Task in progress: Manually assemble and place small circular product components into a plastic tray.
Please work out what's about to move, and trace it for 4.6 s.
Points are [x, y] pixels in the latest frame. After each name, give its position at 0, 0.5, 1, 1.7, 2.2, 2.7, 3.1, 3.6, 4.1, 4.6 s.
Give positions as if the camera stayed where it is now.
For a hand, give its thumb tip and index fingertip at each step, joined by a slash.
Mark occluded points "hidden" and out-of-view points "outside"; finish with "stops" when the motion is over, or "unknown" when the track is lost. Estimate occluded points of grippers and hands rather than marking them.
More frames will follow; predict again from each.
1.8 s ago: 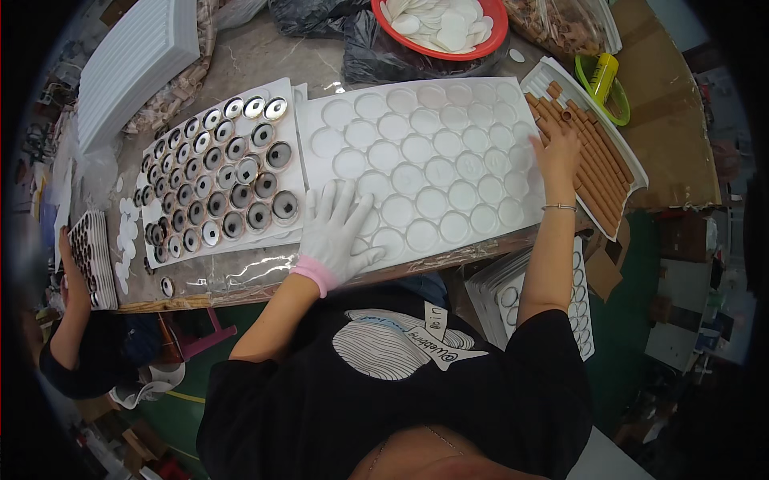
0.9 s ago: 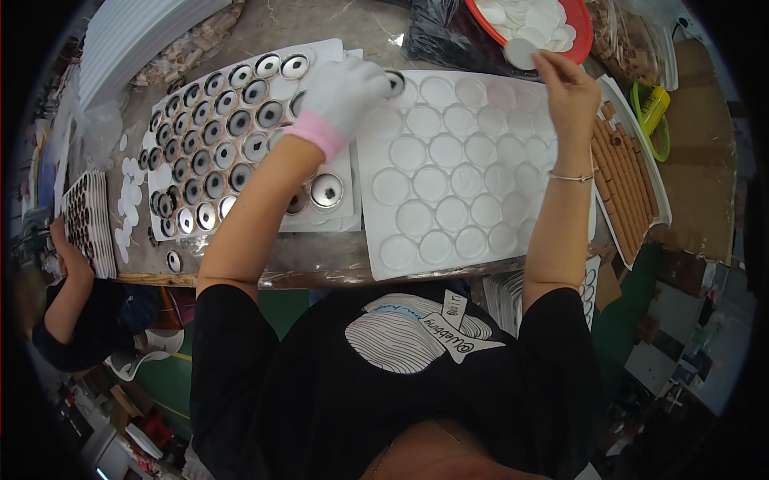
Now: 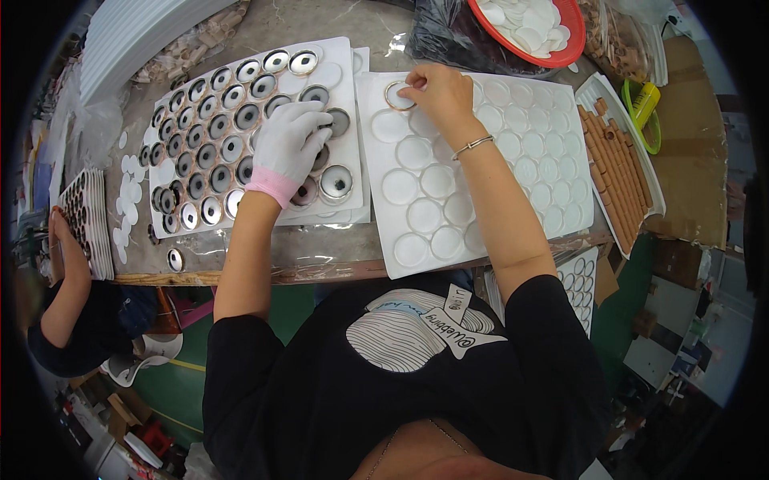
white round liner: hidden hidden hidden hidden hidden [547, 31] [440, 84] stops
round rose-gold cap: hidden hidden hidden hidden hidden hidden hidden [335, 122] [470, 89] [476, 88]
left hand: [325, 136]/[327, 122] [336, 129]/[334, 114] [314, 112]/[309, 107] [429, 97]/[430, 93] [448, 127]/[446, 83] [419, 112]/[412, 88] [360, 118]/[356, 104] [335, 141]/[329, 137] [455, 96]/[460, 93] [366, 103]/[365, 85]
right hand: [403, 92]/[412, 86] [405, 102]/[410, 84] [409, 108]/[403, 97] [518, 40]/[524, 34] [529, 39]/[535, 38] [554, 28]/[559, 31] [448, 76]/[451, 78] [430, 98]/[442, 95] [529, 39]/[534, 37] [531, 62]/[533, 59]

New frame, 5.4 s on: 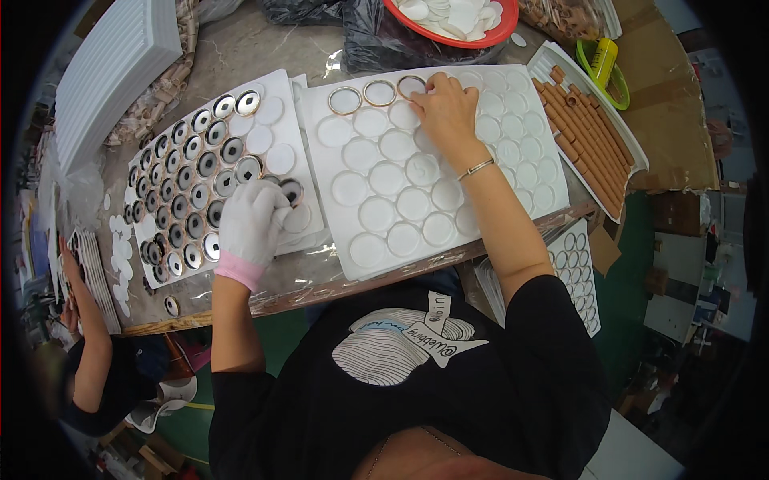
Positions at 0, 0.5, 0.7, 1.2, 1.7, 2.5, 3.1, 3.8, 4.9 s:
round rose-gold cap: [287, 192] [445, 85] stops
round rose-gold cap: hidden hidden hidden hidden [263, 97] [466, 83] stops
white round liner: hidden hidden hidden hidden hidden hidden [482, 75] [468, 82] [469, 81]
round rose-gold cap: hidden hidden hidden hidden hidden hidden hidden [328, 81] [494, 79]
left hand: [285, 210]/[280, 206] [438, 91]/[437, 86] [428, 97]/[427, 91] [254, 119]/[248, 100] [265, 111]/[258, 109] [459, 93]/[460, 92] [239, 119]/[236, 101] [318, 101]/[316, 94] [242, 89]/[233, 67]
right hand: [417, 104]/[417, 98] [469, 26]/[478, 23] [457, 33]/[460, 33] [464, 75]/[472, 75] [441, 95]/[444, 91] [461, 26]/[467, 28] [485, 76]/[490, 77] [469, 95]/[470, 91] [473, 33]/[477, 36]

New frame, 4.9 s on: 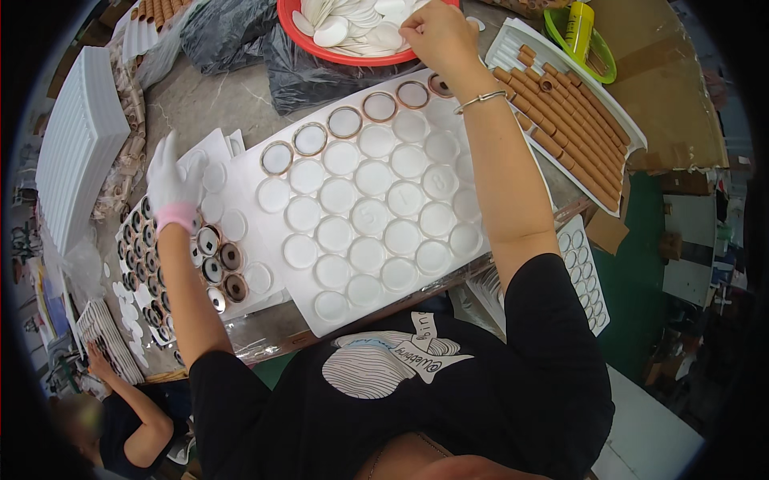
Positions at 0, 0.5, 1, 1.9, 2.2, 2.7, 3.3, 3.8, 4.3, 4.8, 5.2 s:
round rose-gold cap: hidden hidden [158, 195] hidden hidden [466, 72] stops
white round liner: hidden hidden hidden hidden hidden [477, 65] [461, 72] stops
white round liner: hidden hidden hidden hidden hidden hidden hidden hidden [390, 35] [470, 97] [468, 97]
left hand: [188, 156]/[174, 136] [176, 199]/[167, 196] [164, 191]/[158, 195] [457, 89]/[463, 80] [282, 134]/[292, 103] [170, 205]/[164, 198] [189, 262]/[186, 252] [157, 262]/[155, 261] [455, 92]/[449, 85] [447, 92]/[441, 84] [204, 256]/[188, 234]
right hand: [410, 32]/[416, 33] [456, 77]/[463, 78] [445, 92]/[445, 83] [402, 32]/[416, 22] [393, 35]/[405, 26] [480, 69]/[491, 69] [467, 78]/[467, 72] [460, 48]/[471, 45] [410, 35]/[415, 27] [478, 97]/[489, 96] [458, 113]/[466, 102]

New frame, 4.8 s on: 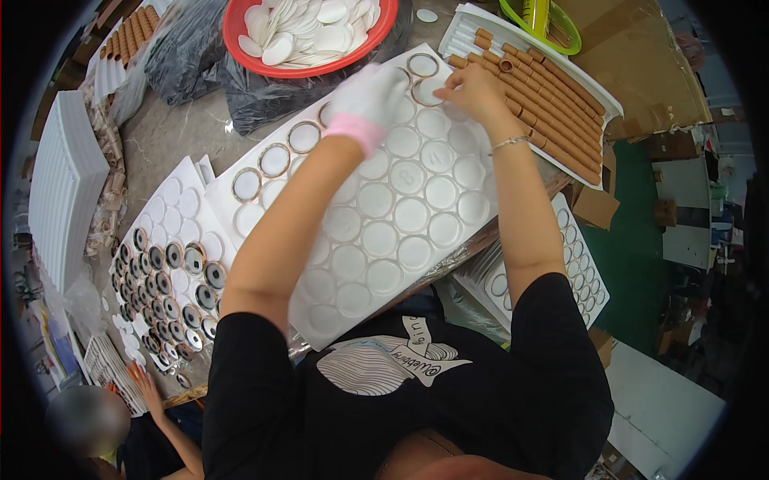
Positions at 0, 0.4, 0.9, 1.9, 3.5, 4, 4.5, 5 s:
round rose-gold cap: hidden [228, 308] [232, 308] [401, 109] stops
round rose-gold cap: hidden hidden hidden hidden [209, 295] [352, 139] [372, 124] [372, 124]
white round liner: hidden hidden hidden hidden hidden [332, 30] [375, 123] [374, 120]
left hand: [402, 88]/[396, 81] [191, 278]/[174, 259] [226, 306]/[213, 298] [391, 95]/[394, 85] [218, 311]/[212, 307] [341, 159]/[351, 149] [279, 197]/[280, 179] [222, 281]/[216, 272]
right hand: [438, 89]/[450, 86] [419, 108]/[426, 95] [408, 60]/[425, 59] [459, 78]/[463, 76] [380, 61]/[387, 52] [349, 21]/[358, 21] [383, 127]/[396, 121] [372, 141]/[382, 129]

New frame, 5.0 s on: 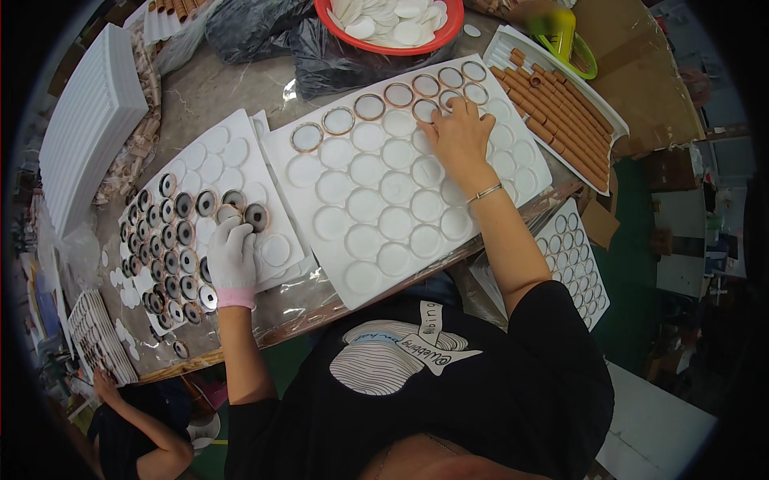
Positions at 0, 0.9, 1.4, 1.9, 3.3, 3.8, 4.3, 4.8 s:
round rose-gold cap: [229, 216] [398, 123] stops
white round liner: hidden [403, 35] [403, 118] [399, 121] [395, 130] stops
round rose-gold cap: hidden hidden [233, 212] [259, 182] [358, 144] stops
white round liner: hidden hidden hidden hidden [435, 27] [363, 136] [363, 151] [367, 143]
round rose-gold cap: hidden hidden hidden hidden hidden [231, 214] [271, 188] [336, 158]
left hand: [253, 238]/[248, 228] [385, 139]/[392, 131] [231, 234]/[220, 211] [262, 206]/[261, 198] [208, 229]/[194, 206] [229, 226]/[222, 215] [264, 211]/[264, 202] [332, 175]/[336, 169]
right hand: [423, 128]/[431, 120] [409, 36]/[414, 31] [416, 111]/[420, 108] [400, 134]/[409, 128] [449, 20]/[458, 24] [368, 126]/[377, 121] [368, 151]/[373, 137] [397, 163]/[406, 149]

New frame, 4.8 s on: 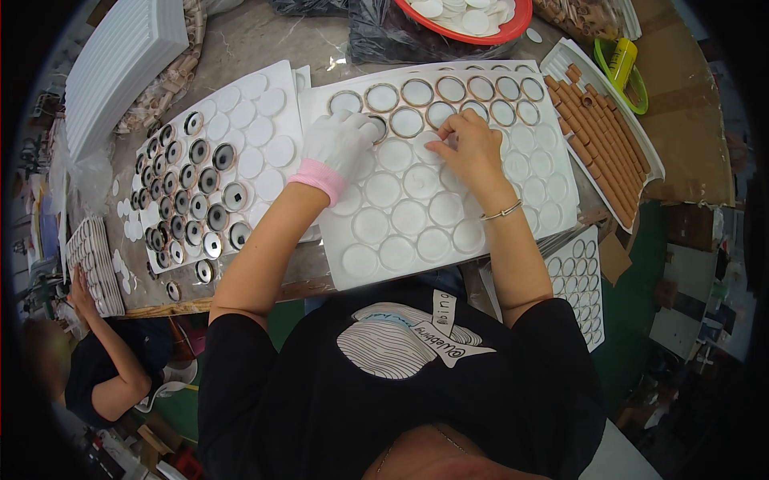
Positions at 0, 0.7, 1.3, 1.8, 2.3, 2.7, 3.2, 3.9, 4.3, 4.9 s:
white round liner: hidden [390, 129] [365, 129] [369, 124] stops
round rose-gold cap: hidden [241, 238] [242, 230] [321, 148] [335, 131] stops
white round liner: hidden hidden hidden hidden hidden [350, 113] [331, 132] stops
round rose-gold cap: hidden hidden hidden hidden hidden [221, 214] [221, 210] [362, 157] stops
white round liner: hidden hidden hidden hidden hidden hidden hidden hidden [477, 23] [367, 153]
left hand: [364, 145]/[369, 139] [354, 156]/[361, 139] [251, 250]/[243, 239] [315, 162]/[318, 157] [251, 172]/[243, 146] [239, 250]/[228, 234] [226, 227]/[219, 223] [351, 175]/[354, 170] [215, 185]/[201, 161] [219, 188]/[215, 183]
right hand: [432, 147]/[443, 135] [404, 127]/[406, 127] [380, 136]/[379, 125] [391, 100]/[399, 100] [445, 7]/[462, 9] [364, 104]/[375, 98] [342, 148]/[344, 130] [448, 19]/[466, 22] [455, 21]/[471, 23] [378, 155]/[382, 146]

